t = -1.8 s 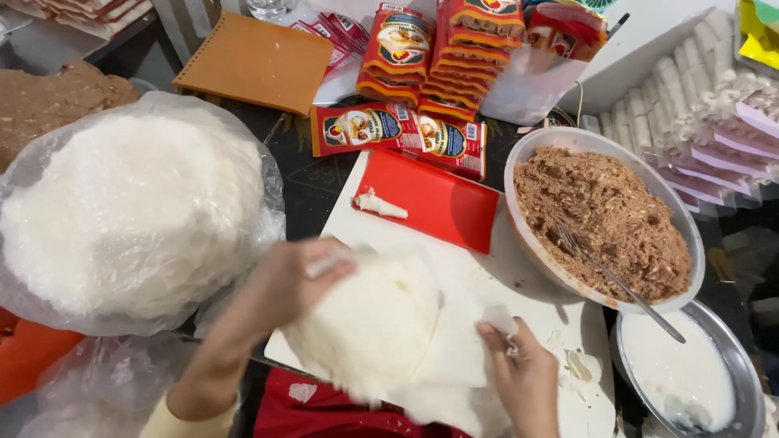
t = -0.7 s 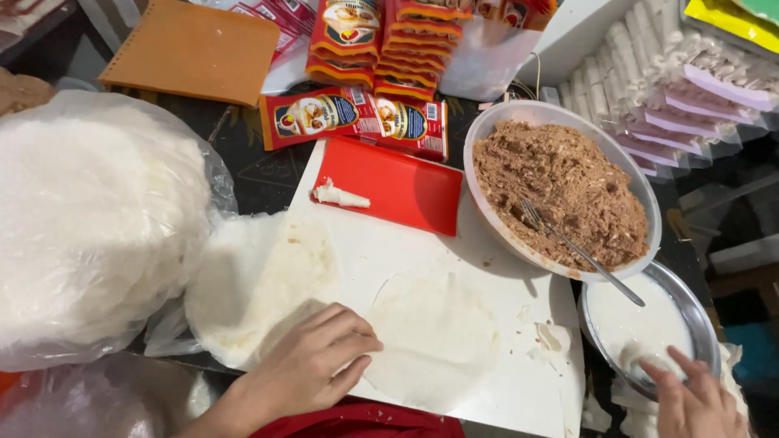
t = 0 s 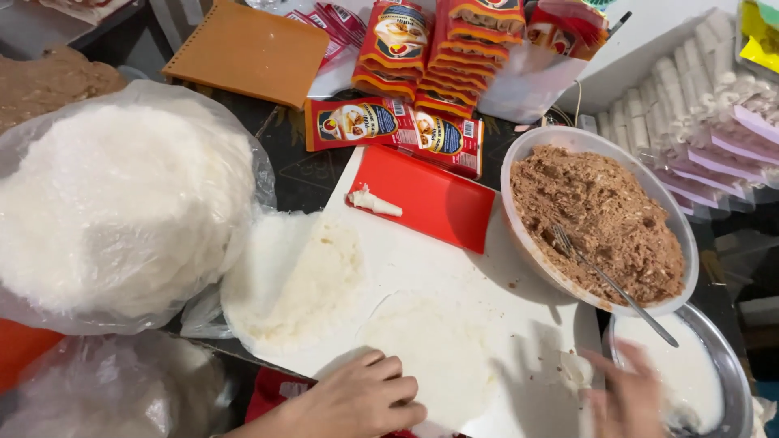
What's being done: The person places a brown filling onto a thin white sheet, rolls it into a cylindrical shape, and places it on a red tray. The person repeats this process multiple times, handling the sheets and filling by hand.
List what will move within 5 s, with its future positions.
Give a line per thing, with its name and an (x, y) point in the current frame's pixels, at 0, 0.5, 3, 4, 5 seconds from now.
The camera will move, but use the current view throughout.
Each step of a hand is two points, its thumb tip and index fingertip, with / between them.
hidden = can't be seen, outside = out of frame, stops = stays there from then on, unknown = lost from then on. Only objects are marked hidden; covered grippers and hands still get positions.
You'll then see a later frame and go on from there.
thin white wrapper sheet: (428, 355) (407, 353) (412, 365) (415, 370) (417, 361)
metal fork: (613, 285) (613, 285) (560, 315) (494, 408) (614, 279)
left hand: (408, 406)/(409, 408) (406, 405)/(396, 410) outside (398, 380)/(399, 378) (396, 381)/(387, 381)
right hand: (599, 379)/(605, 347) (421, 361)/(405, 310) (582, 348)/(562, 323) (538, 437)/(501, 397) (647, 313)/(624, 276)

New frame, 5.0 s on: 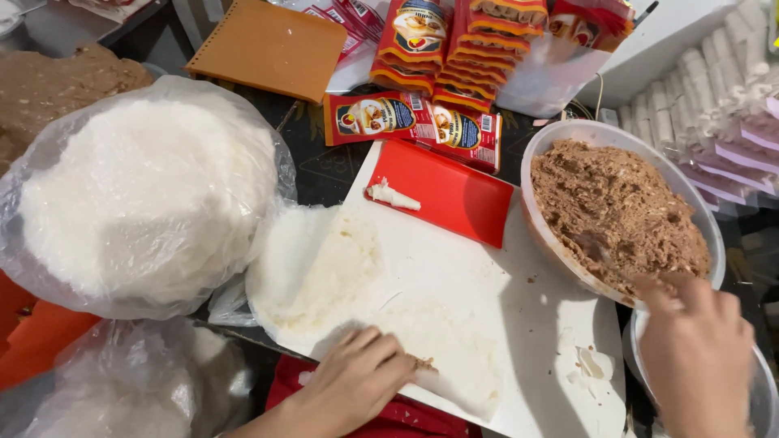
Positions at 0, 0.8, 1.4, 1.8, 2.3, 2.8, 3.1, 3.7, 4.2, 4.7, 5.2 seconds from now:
thin white wrapper sheet: (432, 355) (427, 346) (437, 345) (438, 343) (435, 332) (439, 328) (440, 316) (442, 295) (425, 183) (409, 183) (391, 186)
metal fork: (633, 277) (658, 285) stops
left hand: (413, 374)/(404, 374) (411, 369)/(406, 349) (412, 365)/(421, 358) (426, 383)/(428, 360) (428, 337)/(419, 331) (415, 314)/(419, 317) (410, 309)/(419, 308) (423, 299)/(425, 278) (382, 180)/(382, 167) (365, 187)/(382, 186) (369, 189)/(378, 172)
right hand: (667, 312)/(643, 274) (439, 385)/(432, 362) (449, 385)/(445, 369) (434, 407)/(442, 379) (447, 364)/(446, 333) (466, 359)/(459, 324) (466, 347)/(459, 312) (469, 321)/(460, 290) (442, 199)/(442, 193) (427, 199)/(425, 190) (423, 200)/(408, 183)

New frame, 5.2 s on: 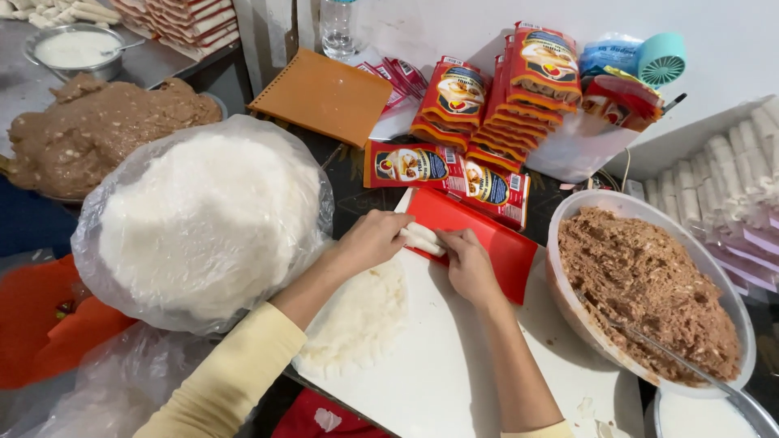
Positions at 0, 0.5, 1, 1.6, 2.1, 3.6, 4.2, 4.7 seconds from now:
thin white wrapper sheet: hidden hidden hidden hidden hidden outside outside (506, 423)
small stack of round white wrappers: (348, 310) (348, 310) (403, 356) (455, 393) (455, 391) outside outside (348, 321)
right hand: (451, 250)/(439, 232) (442, 265)/(433, 235) (422, 405)/(433, 407) (426, 418)/(438, 392) outside/(425, 430) (475, 414)/(490, 395) (491, 397)/(497, 397) (557, 408)/(562, 410)

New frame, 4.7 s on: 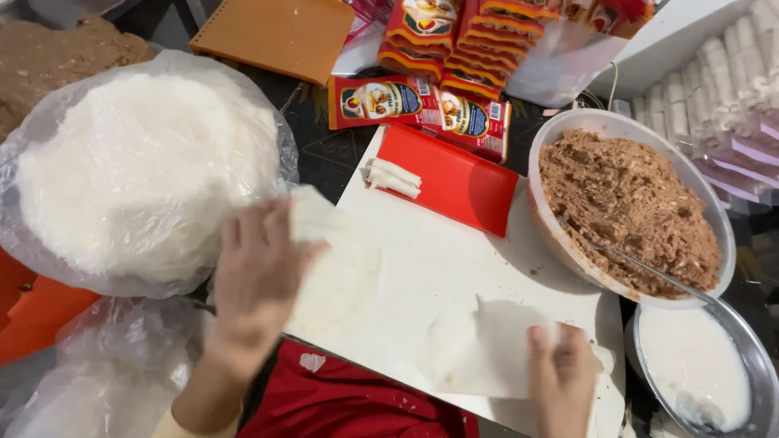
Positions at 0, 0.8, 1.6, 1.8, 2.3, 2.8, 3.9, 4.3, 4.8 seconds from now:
thin white wrapper sheet: (487, 350) (458, 337) (430, 342) (424, 346) (425, 346) (425, 346) (436, 350) stops
metal fork: (663, 276) (663, 276) (663, 276) (663, 276) (663, 276) (663, 276) (649, 262) (670, 263) (664, 298)
left hand: (323, 251)/(294, 212) (432, 361)/(432, 370) (418, 370)/(419, 384) (423, 374)/(419, 381) (418, 367)/(411, 382) (415, 365)/(410, 383) (418, 363)/(420, 382) (414, 360)/(419, 371) (415, 383)/(415, 378)
right hand: (536, 331)/(542, 332) (655, 357)/(651, 343) (620, 362)/(631, 347) (479, 361)/(471, 310) (428, 334)/(432, 281) (433, 346)/(434, 292) (663, 266)/(651, 267) (713, 289)/(674, 253) (671, 313)/(650, 286)

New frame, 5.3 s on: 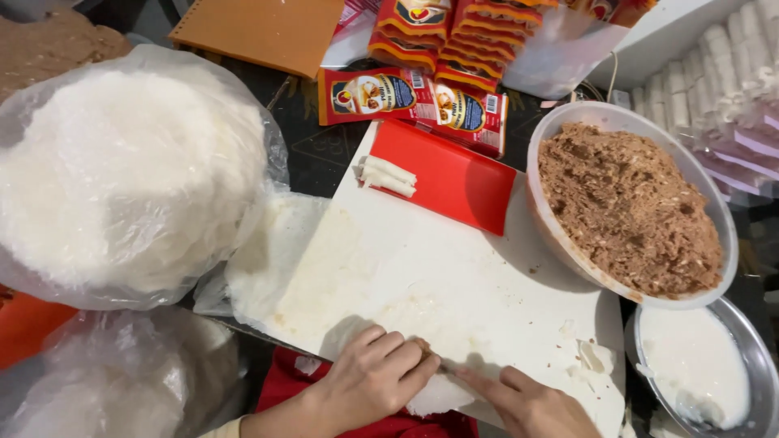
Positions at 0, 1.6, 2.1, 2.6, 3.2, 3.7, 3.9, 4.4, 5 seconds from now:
thin white wrapper sheet: (428, 346) (428, 349) (433, 317) (409, 325) (436, 333) (431, 329) (433, 331) (430, 323) (439, 292)
metal fork: (477, 380) (527, 338) (631, 274) stops
left hand: (430, 348)/(433, 357) (406, 372)/(414, 376) (433, 326)/(424, 308) (386, 350)/(381, 321) (409, 355)/(424, 346) (412, 364)/(424, 326) (424, 352)/(422, 332) (405, 324)/(401, 321) (412, 286)/(417, 286)
right hand: (502, 401)/(467, 370) (547, 365)/(536, 303) (438, 338)/(444, 304) (444, 362)/(431, 333) (451, 374)/(454, 349) (429, 389)/(431, 357) (434, 363)/(440, 339) (442, 351)/(449, 323) (463, 308)/(457, 281)

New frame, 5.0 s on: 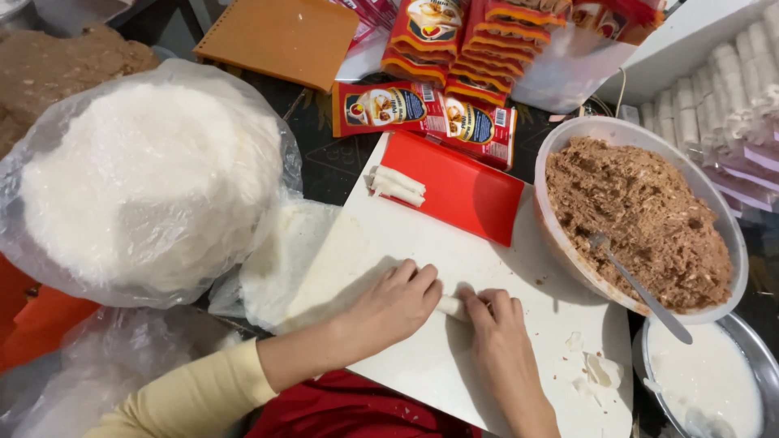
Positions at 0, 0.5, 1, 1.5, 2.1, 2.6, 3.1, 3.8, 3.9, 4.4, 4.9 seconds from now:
thin white wrapper sheet: (449, 305) (443, 242) (404, 174) stops
small stack of round white wrappers: (310, 268) (310, 268) (310, 268) (356, 321) (409, 350) (424, 361) (438, 357) (453, 372) (442, 372) (411, 389) (400, 390)
left hand: (423, 298)/(427, 299) (413, 238)/(428, 222) (392, 161)/(378, 146) (352, 428)/(345, 422) (369, 392)/(378, 396) (377, 412)/(374, 423) (401, 393)/(378, 404) (398, 368)/(394, 360) (397, 369)/(393, 353) (413, 372)/(406, 347) (387, 363)/(406, 329)
right hand: (473, 322)/(467, 295) (471, 270)/(459, 250) (428, 202)/(418, 169) (390, 373)/(398, 361) (378, 405)/(386, 394) (423, 395)/(420, 402) (412, 393)/(416, 374) (464, 377)/(454, 352) (449, 387)/(440, 352) (427, 368)/(431, 351) (428, 365)/(440, 349)

